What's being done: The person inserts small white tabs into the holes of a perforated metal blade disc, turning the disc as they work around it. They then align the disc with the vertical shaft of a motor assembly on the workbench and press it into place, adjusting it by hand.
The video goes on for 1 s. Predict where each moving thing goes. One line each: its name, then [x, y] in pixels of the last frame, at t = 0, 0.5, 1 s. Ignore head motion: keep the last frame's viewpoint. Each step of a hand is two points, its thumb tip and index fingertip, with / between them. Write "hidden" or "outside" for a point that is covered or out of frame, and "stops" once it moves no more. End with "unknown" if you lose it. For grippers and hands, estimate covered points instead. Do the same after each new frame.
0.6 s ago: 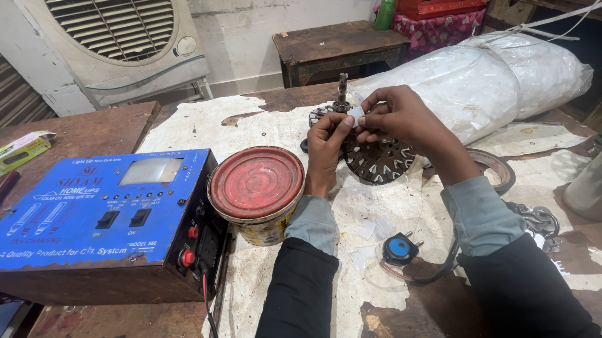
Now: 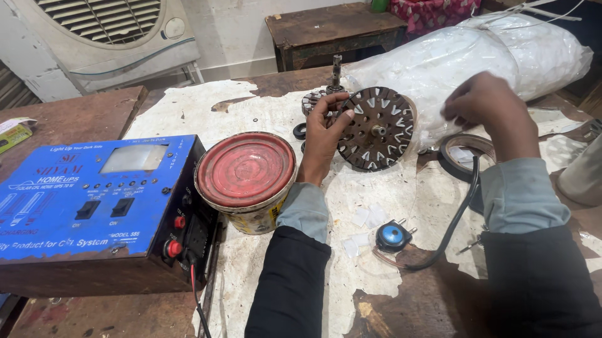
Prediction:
small white tab: [394, 130] [426, 152] hidden
right hand: [442, 110]/[445, 108] [429, 149]/[435, 153] [382, 180]/[382, 182]

